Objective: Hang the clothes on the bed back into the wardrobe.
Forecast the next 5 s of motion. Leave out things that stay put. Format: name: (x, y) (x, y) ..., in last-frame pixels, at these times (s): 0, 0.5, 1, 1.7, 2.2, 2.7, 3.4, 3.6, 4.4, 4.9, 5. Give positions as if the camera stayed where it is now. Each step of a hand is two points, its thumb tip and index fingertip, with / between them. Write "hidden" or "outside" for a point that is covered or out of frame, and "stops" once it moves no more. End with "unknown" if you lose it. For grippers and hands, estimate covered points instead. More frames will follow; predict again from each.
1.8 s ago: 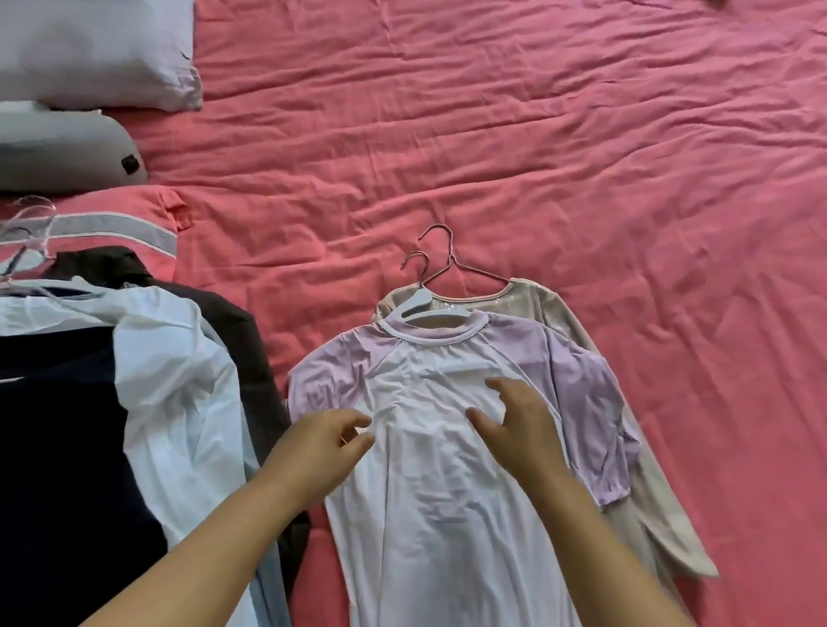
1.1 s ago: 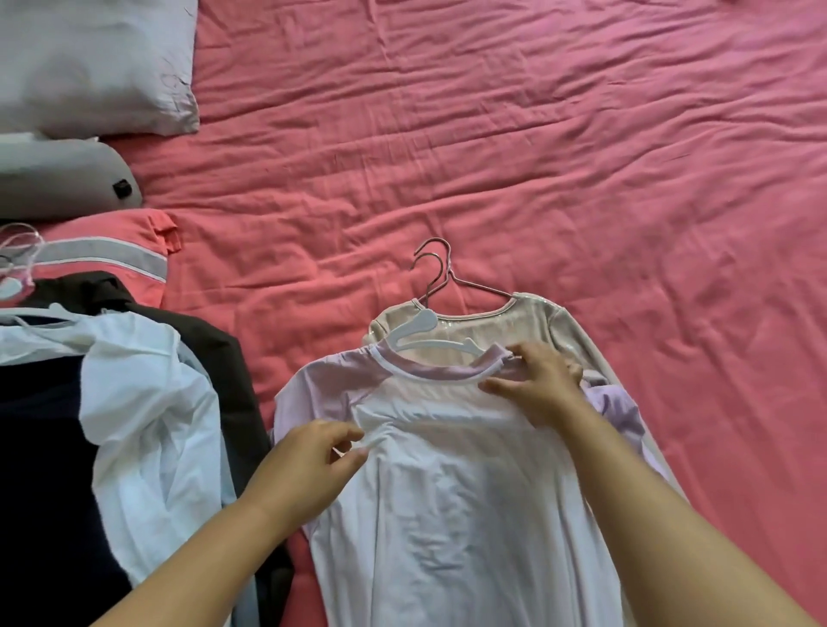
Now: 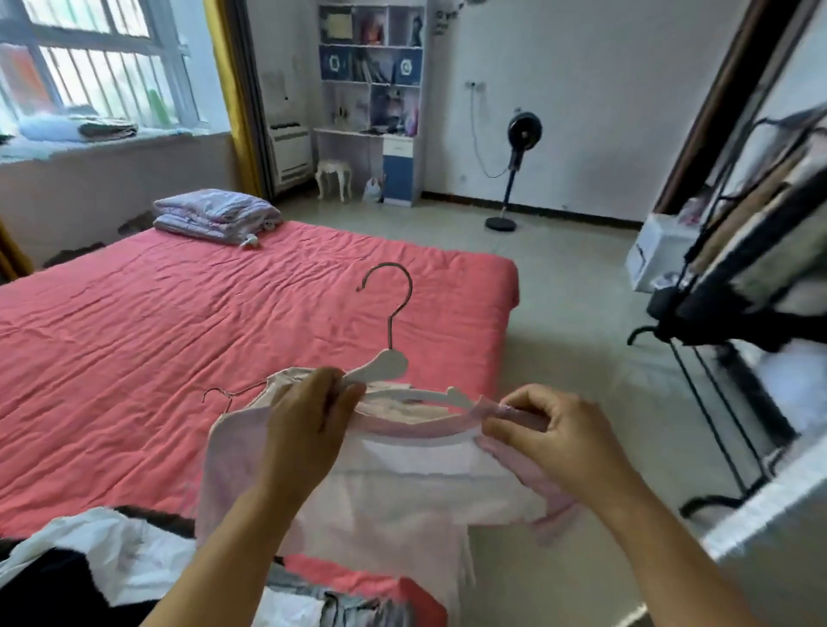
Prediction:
white dress with pink sleeves on a hanger: (394, 498) outside hidden hidden hidden hidden hidden hidden hidden hidden hidden
left hand: (354, 384)/(339, 405) outside unknown
right hand: (473, 426)/(495, 416) outside unknown

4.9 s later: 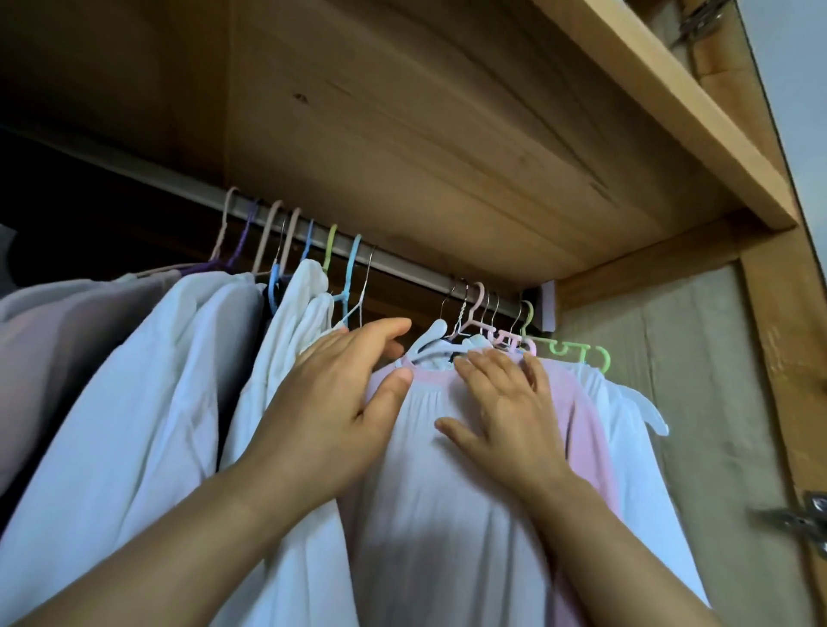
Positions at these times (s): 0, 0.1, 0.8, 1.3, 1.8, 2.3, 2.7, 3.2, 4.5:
white dress with pink sleeves on a hanger: (452, 511) (448, 526) (458, 520) (446, 491) (448, 483) (468, 526) outside stops
left hand: (412, 366)/(418, 312) (409, 371)/(419, 313) (405, 396)/(415, 351) (370, 378)/(402, 339) (359, 381)/(391, 346) (379, 413)/(395, 381) (390, 582)/(394, 520) unknown
right hand: (439, 419)/(459, 369) (413, 471)/(434, 402) (478, 510)/(481, 425) (413, 429)/(419, 360) (417, 417)/(426, 350) (419, 429)/(430, 369) (458, 508)/(472, 474) unknown

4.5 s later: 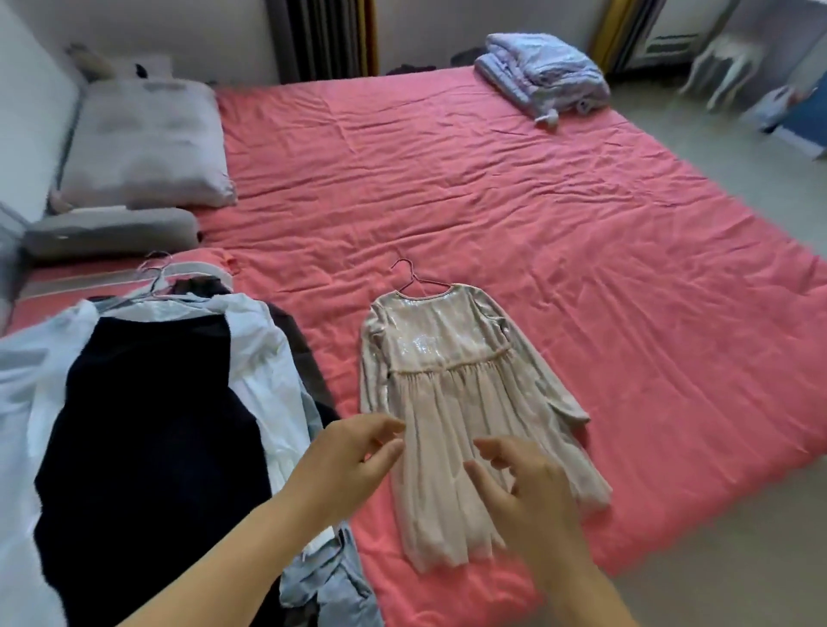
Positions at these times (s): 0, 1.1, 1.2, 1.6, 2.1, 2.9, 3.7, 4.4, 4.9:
beige sequin dress on a hanger: (459, 401) (459, 401) (435, 387) (445, 383) (474, 452) hidden hidden hidden hidden
left hand: (403, 442)/(410, 425) (411, 330)/(410, 326) (412, 328)/(412, 324) (425, 289)/(408, 277) (451, 331)/(439, 340) unknown
right hand: (462, 461)/(467, 445) (443, 304)/(445, 280) (447, 303)/(448, 291) (473, 305)/(487, 299) (540, 420)/(568, 414) unknown

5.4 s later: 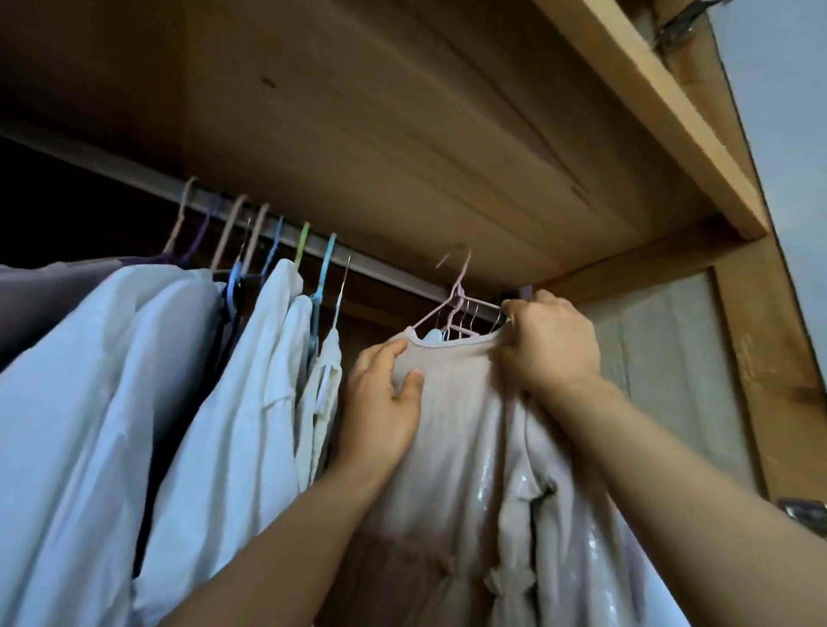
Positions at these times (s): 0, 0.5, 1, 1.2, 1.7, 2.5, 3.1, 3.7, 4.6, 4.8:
beige sequin dress on a hanger: (465, 485) (472, 512) (435, 603) stops
left hand: (411, 366)/(405, 334) (417, 430)/(407, 391) outside/(487, 577) outside unknown
right hand: (506, 335)/(505, 309) (481, 395)/(488, 340) (551, 619)/(587, 523) outside unknown

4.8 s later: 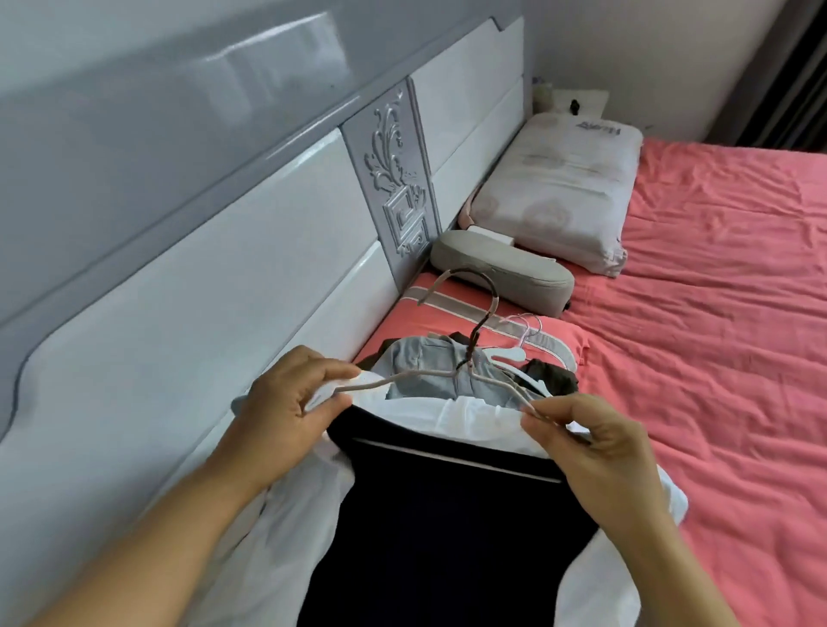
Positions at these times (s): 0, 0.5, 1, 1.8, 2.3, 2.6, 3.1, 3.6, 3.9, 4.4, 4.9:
white and black hooded garment on a hanger: (433, 537) outside hidden hidden hidden hidden hidden hidden hidden hidden hidden

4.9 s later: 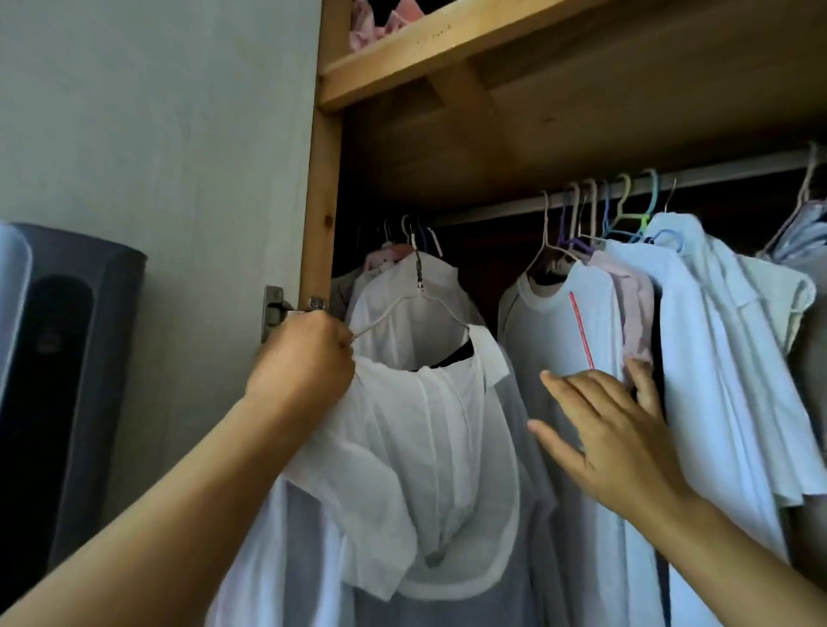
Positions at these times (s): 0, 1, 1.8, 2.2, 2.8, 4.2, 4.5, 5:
white and black hooded garment on a hanger: (394, 491) (402, 352) (399, 372) (400, 415) (400, 415) hidden hidden hidden
left hand: (338, 339)/(351, 352) (390, 255)/(398, 247) (410, 267)/(413, 259) (401, 322)/(400, 303) outside unknown
right hand: (537, 410)/(554, 372) (444, 278)/(461, 250) (446, 309)/(456, 278) (409, 327)/(408, 304) (236, 597)/(223, 561) unknown

